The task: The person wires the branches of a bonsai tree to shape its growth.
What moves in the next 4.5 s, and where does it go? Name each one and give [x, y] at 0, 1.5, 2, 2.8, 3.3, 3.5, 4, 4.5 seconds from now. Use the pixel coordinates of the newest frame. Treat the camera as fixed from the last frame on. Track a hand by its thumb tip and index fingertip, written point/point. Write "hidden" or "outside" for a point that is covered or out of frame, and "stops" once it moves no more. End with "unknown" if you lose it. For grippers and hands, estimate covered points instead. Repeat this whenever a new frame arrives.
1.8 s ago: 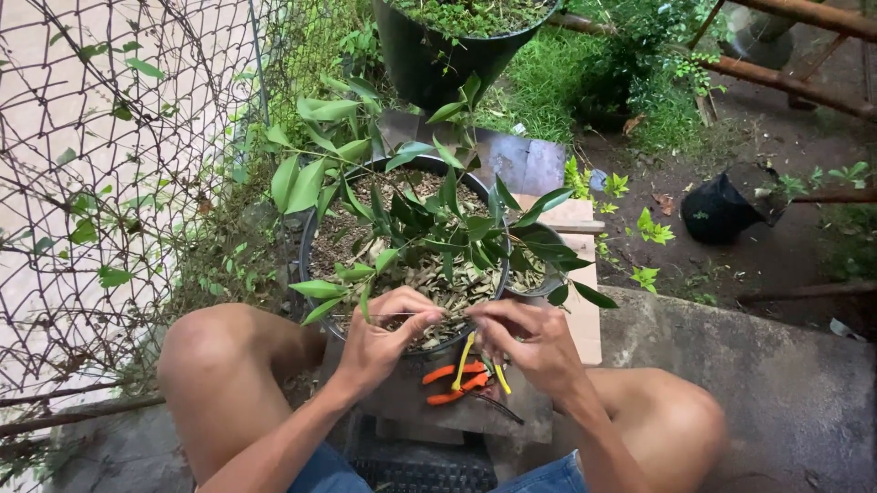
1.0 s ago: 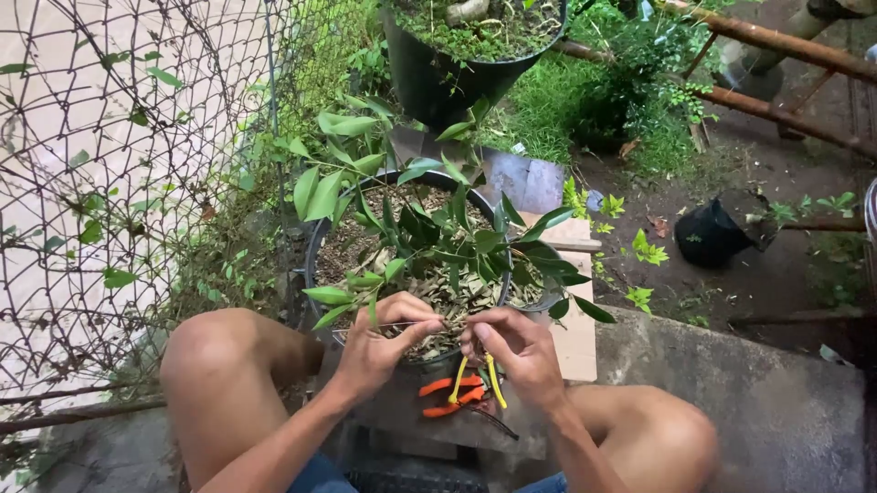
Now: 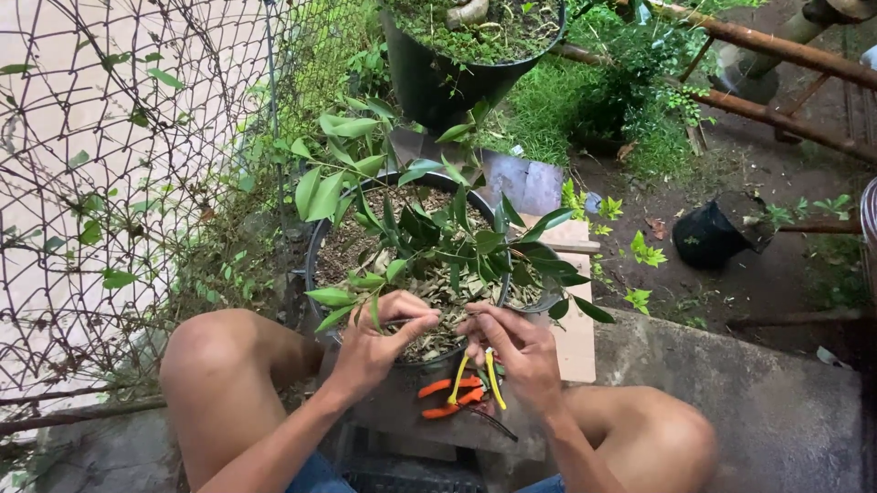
thin metal wire: [411, 319] [410, 324] [408, 326] [405, 329] [394, 334] [393, 329] [397, 334] [410, 324]
left hand: [433, 325]/[433, 325] [436, 334]/[437, 325] [432, 333]/[434, 325] [439, 339]/[440, 331] [440, 338]/[439, 324] [437, 335]/[440, 324] [437, 344]/[443, 337] [402, 329]/[409, 324]
right hand: [483, 327]/[468, 307] [470, 346]/[454, 326] [474, 349]/[456, 333] [470, 348]/[453, 334] [474, 340]/[461, 332] [474, 340]/[460, 330] [480, 346]/[463, 337] [504, 341]/[491, 327]

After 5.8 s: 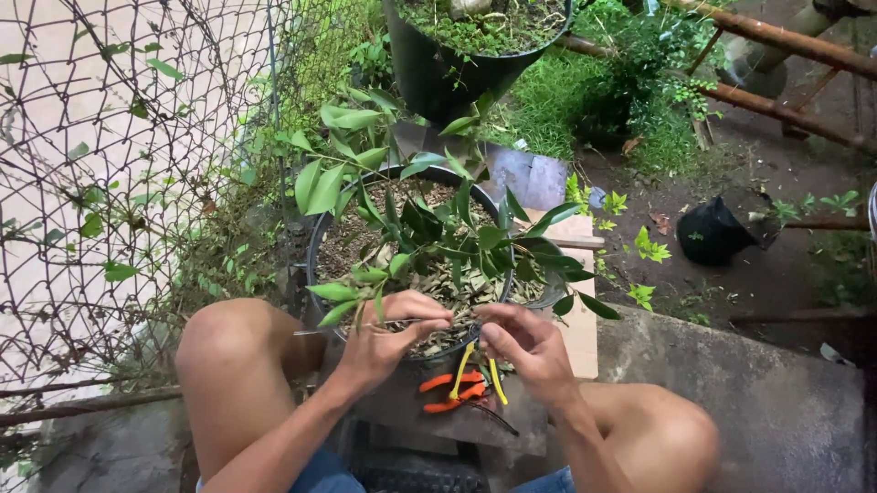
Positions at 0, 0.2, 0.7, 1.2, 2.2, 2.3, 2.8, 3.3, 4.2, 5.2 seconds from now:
thin metal wire: [397, 323] [396, 324] [396, 322] [394, 323] [383, 340] [382, 338] [382, 341] [381, 348] [379, 324] [379, 310]
left hand: [442, 330]/[447, 319] [439, 328]/[444, 317] [438, 330]/[443, 319] [432, 324]/[439, 314] [445, 337]/[450, 323] [444, 335]/[450, 323] [443, 335]/[448, 323] [447, 338]/[450, 325] [437, 331]/[437, 321] [420, 323]/[414, 302]
right hand: [489, 334]/[476, 313] [482, 333]/[470, 316] [480, 340]/[478, 333] [487, 324]/[462, 319] [472, 340]/[457, 357] [478, 334]/[456, 348] [487, 325]/[472, 309] [477, 337]/[465, 317] [488, 338]/[473, 320] [488, 348]/[473, 340]

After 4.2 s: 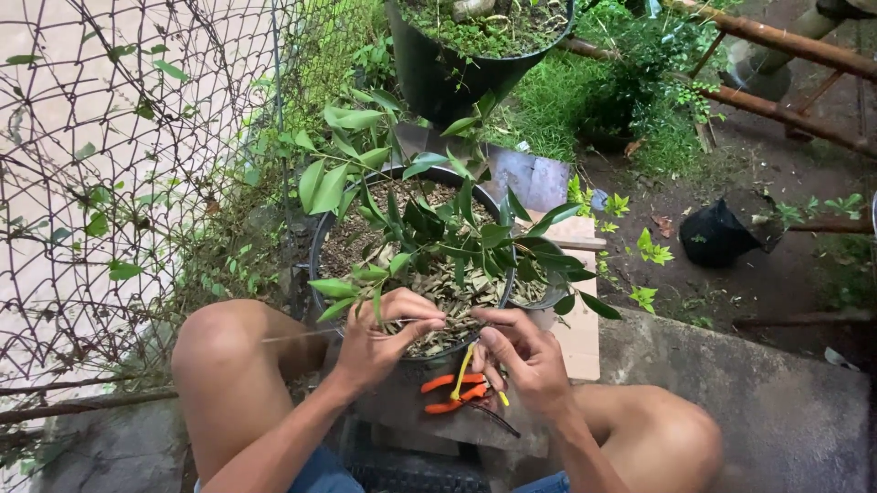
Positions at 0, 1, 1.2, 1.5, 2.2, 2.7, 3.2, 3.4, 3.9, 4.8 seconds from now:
thin metal wire: [381, 323] [380, 308] [375, 324] [371, 325] [378, 327] [395, 325] [408, 326] [407, 326] [414, 323] [440, 302]
left hand: [438, 330]/[439, 320] [422, 322]/[416, 301] [439, 338]/[442, 328] [444, 340]/[446, 328] [440, 341]/[442, 331] [421, 335]/[423, 335] [393, 331]/[396, 323] [386, 332]/[391, 328] [375, 319]/[375, 297] [391, 298]/[416, 279]
right hand: [489, 337]/[474, 319] [490, 348]/[474, 339] [488, 348]/[472, 340] [484, 350]/[469, 342] [496, 354]/[476, 349] [517, 353]/[497, 345] [532, 341]/[514, 336] [533, 342]/[514, 337] [547, 338]/[526, 334] [531, 327]/[515, 313]

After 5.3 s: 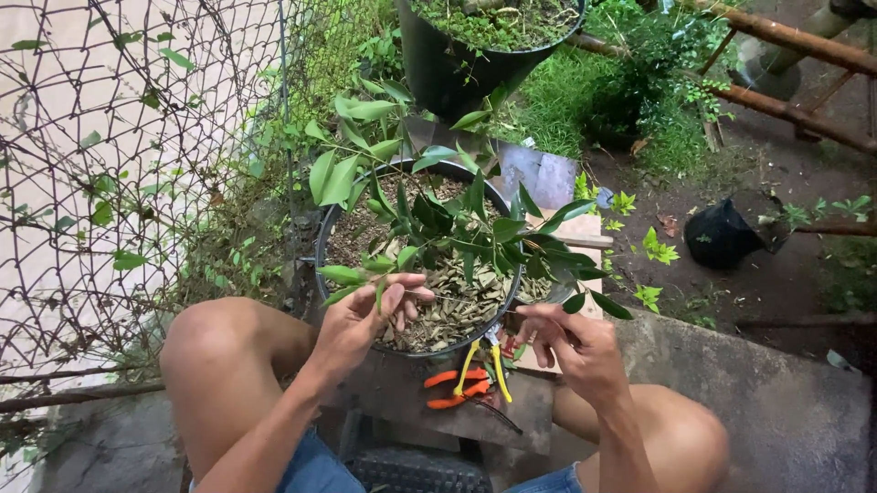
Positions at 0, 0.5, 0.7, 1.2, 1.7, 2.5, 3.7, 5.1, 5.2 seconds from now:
thin metal wire: [447, 300] [447, 300] [446, 300] [447, 301] [387, 316] [370, 328] [350, 331] [364, 341] [363, 340]
left hand: [397, 295]/[421, 279] [397, 295]/[417, 278] [399, 296]/[418, 278] [399, 297]/[419, 275] [429, 326]/[442, 315] [431, 336]/[439, 332] [442, 340]/[441, 327] [436, 343]/[436, 335] [435, 344]/[435, 336]
right hand: [536, 327]/[519, 312] [543, 329]/[523, 312] [544, 330]/[524, 313] [541, 325]/[526, 312] [503, 333]/[486, 322] [497, 333]/[487, 324] [467, 342]/[453, 332] [476, 341]/[469, 336] [477, 340]/[473, 337]

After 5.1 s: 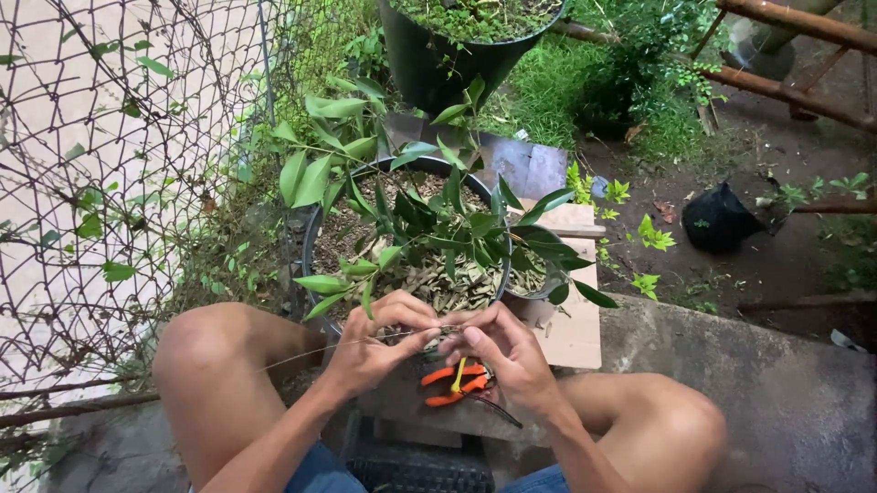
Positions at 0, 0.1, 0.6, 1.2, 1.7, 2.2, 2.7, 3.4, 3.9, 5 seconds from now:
thin metal wire: [359, 341] [358, 340] [338, 352] [342, 333] [338, 339] [341, 346] [339, 358] [357, 331] [364, 316] [343, 354]
left hand: [432, 341]/[431, 332] [431, 341]/[430, 334] [430, 342]/[426, 339] [429, 355]/[427, 353] [427, 358]/[426, 356] [431, 355]/[433, 348] [433, 351]/[427, 346] [419, 347]/[418, 345] [418, 318]/[411, 312] [432, 346]/[441, 339]
right hand: [472, 337]/[465, 332] [473, 336]/[469, 333] [470, 343]/[453, 331] [476, 365]/[454, 347] [482, 365]/[459, 355] [487, 350]/[468, 347] [477, 356]/[457, 349] [502, 352]/[479, 349] [484, 326]/[468, 313] [483, 331]/[470, 326]

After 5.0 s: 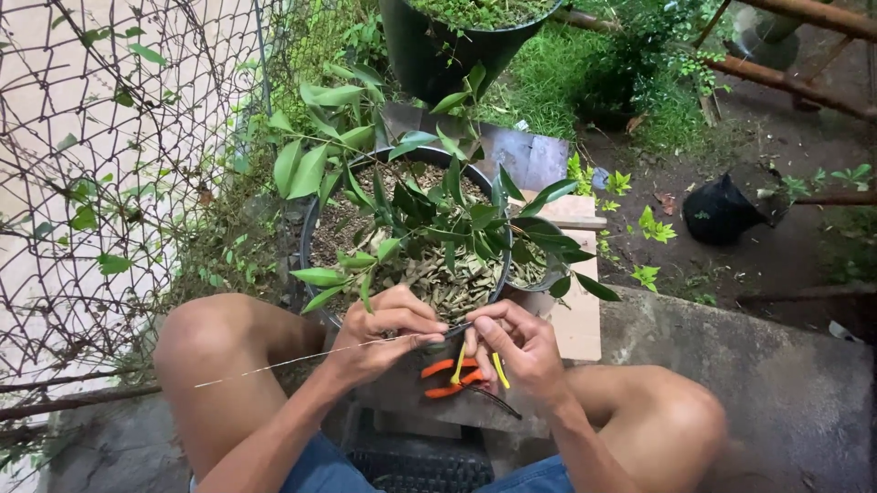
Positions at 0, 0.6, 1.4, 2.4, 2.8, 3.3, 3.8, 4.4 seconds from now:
thin metal wire: [343, 349] [351, 333] [360, 333] [373, 311] [373, 311] [367, 317] [375, 303] [364, 315]
left hand: [432, 341]/[441, 334] [426, 326]/[424, 324] [427, 340]/[431, 333] [417, 323]/[417, 311] [414, 320]/[415, 305] [416, 327]/[401, 281] [400, 314]/[403, 307] [417, 326]/[417, 324]
right hand: [484, 326]/[470, 321] [500, 313]/[483, 307] [478, 339]/[474, 331] [500, 328]/[489, 323] [501, 327]/[487, 324] [493, 332]/[478, 333] [504, 328]/[490, 325] [487, 334]/[470, 333]

